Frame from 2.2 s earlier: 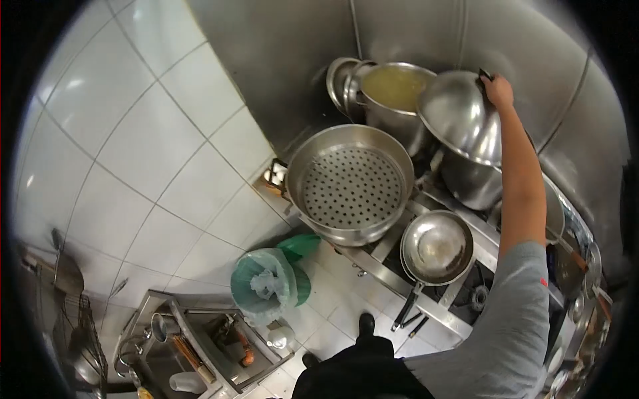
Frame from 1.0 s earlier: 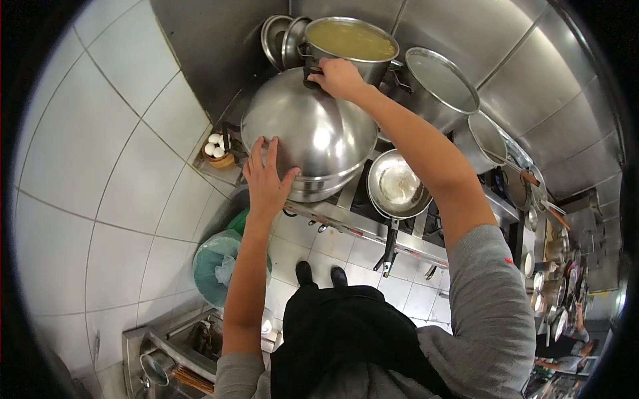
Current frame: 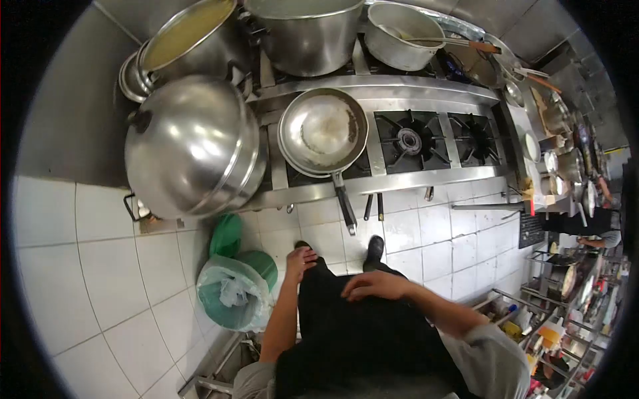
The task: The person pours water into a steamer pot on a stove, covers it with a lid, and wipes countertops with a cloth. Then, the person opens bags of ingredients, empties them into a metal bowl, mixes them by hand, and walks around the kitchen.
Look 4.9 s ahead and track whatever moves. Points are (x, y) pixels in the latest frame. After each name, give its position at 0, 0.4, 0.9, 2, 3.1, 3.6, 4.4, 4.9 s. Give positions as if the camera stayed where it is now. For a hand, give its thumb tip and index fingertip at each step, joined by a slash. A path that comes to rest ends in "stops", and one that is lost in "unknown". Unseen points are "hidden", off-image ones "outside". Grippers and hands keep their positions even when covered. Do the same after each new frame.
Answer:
left hand: (303, 245)/(307, 245) (320, 200)/(326, 197) (319, 205)/(324, 197) (276, 196)/(277, 194) (270, 197)/(273, 195) (270, 197)/(274, 196) (333, 293)/(314, 284) (321, 293)/(312, 285)
right hand: (356, 286)/(347, 288) (389, 282)/(388, 283) (392, 286)/(391, 287) (382, 292)/(382, 293) (383, 291)/(382, 292) (381, 292)/(380, 293) (299, 227)/(296, 226) (279, 213)/(278, 213)

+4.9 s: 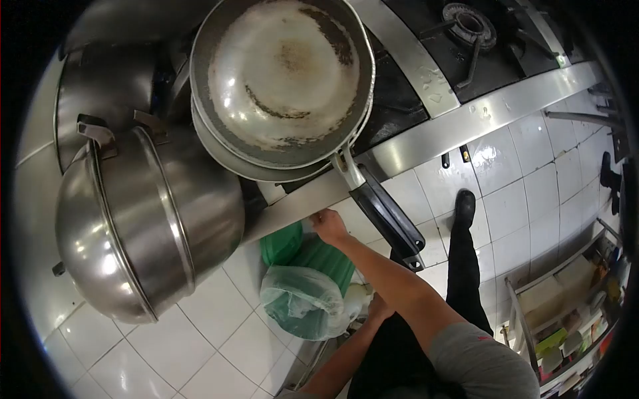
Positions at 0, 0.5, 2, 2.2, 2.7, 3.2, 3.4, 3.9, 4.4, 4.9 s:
right hand: (311, 213)/(311, 210) (312, 209)/(311, 209) (322, 217)/(322, 214) (325, 221)/(324, 218) (336, 231)/(334, 229) (345, 237)/(342, 235) (345, 238)/(342, 235) (344, 238)/(340, 235) (343, 236)/(339, 233) (340, 234)/(336, 231)

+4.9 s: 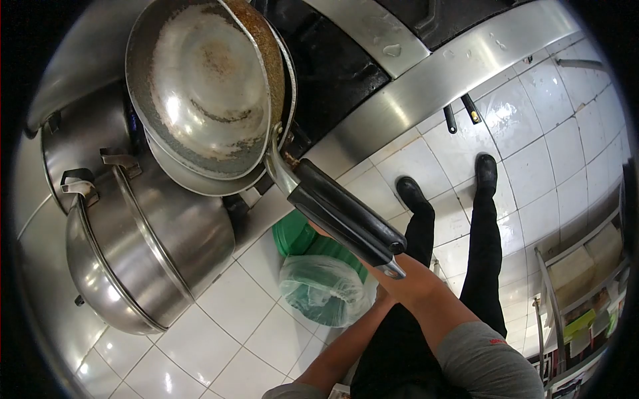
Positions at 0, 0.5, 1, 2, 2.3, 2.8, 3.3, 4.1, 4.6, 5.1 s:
right hand: (340, 223)/(335, 220) (335, 221)/(330, 218) (373, 196)/(366, 193) (414, 138)/(410, 133) (411, 169)/(407, 164) (320, 209)/(317, 205) (304, 204)/(308, 203) (325, 215)/(324, 215) (310, 202)/(308, 200) (313, 203)/(312, 197)

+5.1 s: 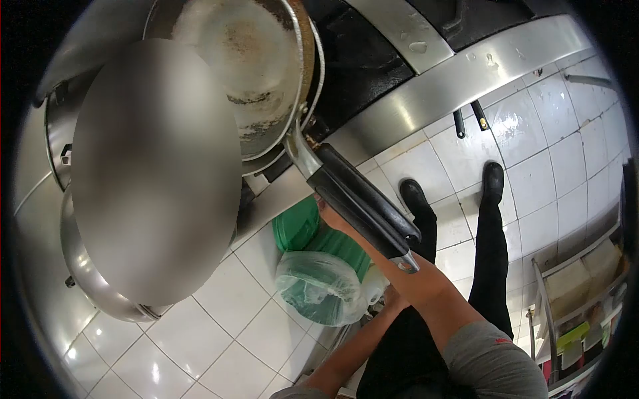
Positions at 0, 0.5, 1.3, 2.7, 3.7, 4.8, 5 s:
left hand: (417, 288)/(408, 270) (422, 279)/(401, 264) (452, 262)/(440, 257) (38, 145)/(45, 150) unknown
right hand: (319, 197)/(319, 190) (375, 231)/(374, 224) (588, 273)/(586, 272) (527, 363)/(527, 356) (515, 348)/(511, 343) unknown

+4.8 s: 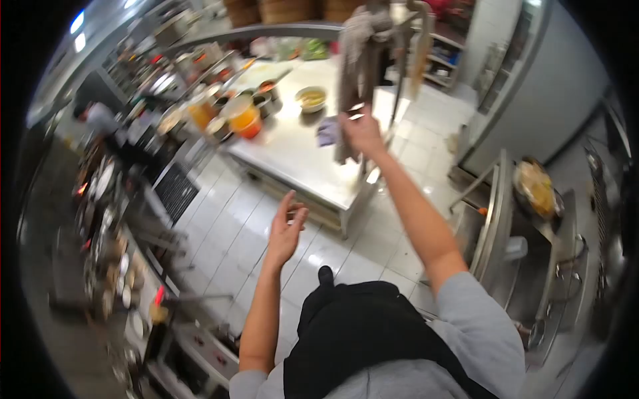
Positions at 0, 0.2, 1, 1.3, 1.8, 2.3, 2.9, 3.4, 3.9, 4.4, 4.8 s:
gray knotted towel: (357, 80) (345, 69) (362, 78) stops
purple cloth: (327, 132) (327, 132) (338, 134) (295, 141) (328, 152) (336, 180) (275, 158) (283, 152) (278, 145) stops
left hand: (301, 207)/(294, 191) (322, 133)/(313, 118) (360, 137)/(355, 125) (317, 143)/(311, 127) (343, 162)/(345, 143) (348, 193)/(353, 177) (291, 162)/(288, 148) (294, 164)/(296, 150) (327, 200)/(336, 194) (403, 195)/(410, 193) (395, 195)/(397, 192)
right hand: (342, 115)/(349, 110) (328, 132)/(327, 129) (367, 239)/(365, 239) (352, 244)/(352, 245) (345, 253)/(346, 253) (351, 276)/(352, 276) (351, 301)/(351, 301) (322, 270)/(323, 272) (331, 316)/(331, 320) (376, 306)/(373, 307) (484, 268)/(484, 269)

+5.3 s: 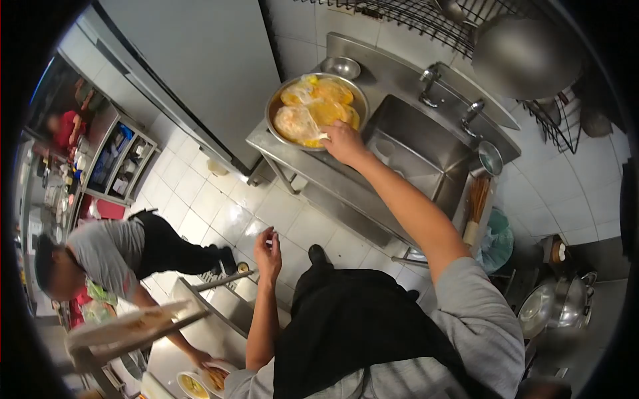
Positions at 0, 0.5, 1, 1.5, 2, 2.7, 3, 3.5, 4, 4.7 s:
plastic bag of yellow food: (301, 93) (301, 93) (302, 95) (304, 99) (306, 99) (311, 119) (313, 113) (319, 131) stops
plastic bag of yellow food: (333, 93) (333, 93) (333, 93) (333, 93) (333, 93) (333, 93) (327, 95) (317, 98) (329, 96) (329, 96)
left hand: (275, 233)/(273, 228) (248, 149)/(248, 145) (275, 122)/(275, 113) (313, 138)/(318, 133) (303, 109)/(305, 105) (304, 80)/(305, 79) (261, 88)/(262, 89) (272, 113)/(273, 102) (297, 89)/(305, 84) (454, 165)/(476, 153)
right hand: (323, 139)/(325, 131) (322, 129)/(322, 131) (317, 81)/(319, 77) (315, 87)/(317, 79) (317, 82)/(320, 79) (322, 109)/(329, 93) (327, 92)/(329, 81) (331, 93)/(335, 86) (384, 182)/(390, 186) (376, 197)/(384, 200)

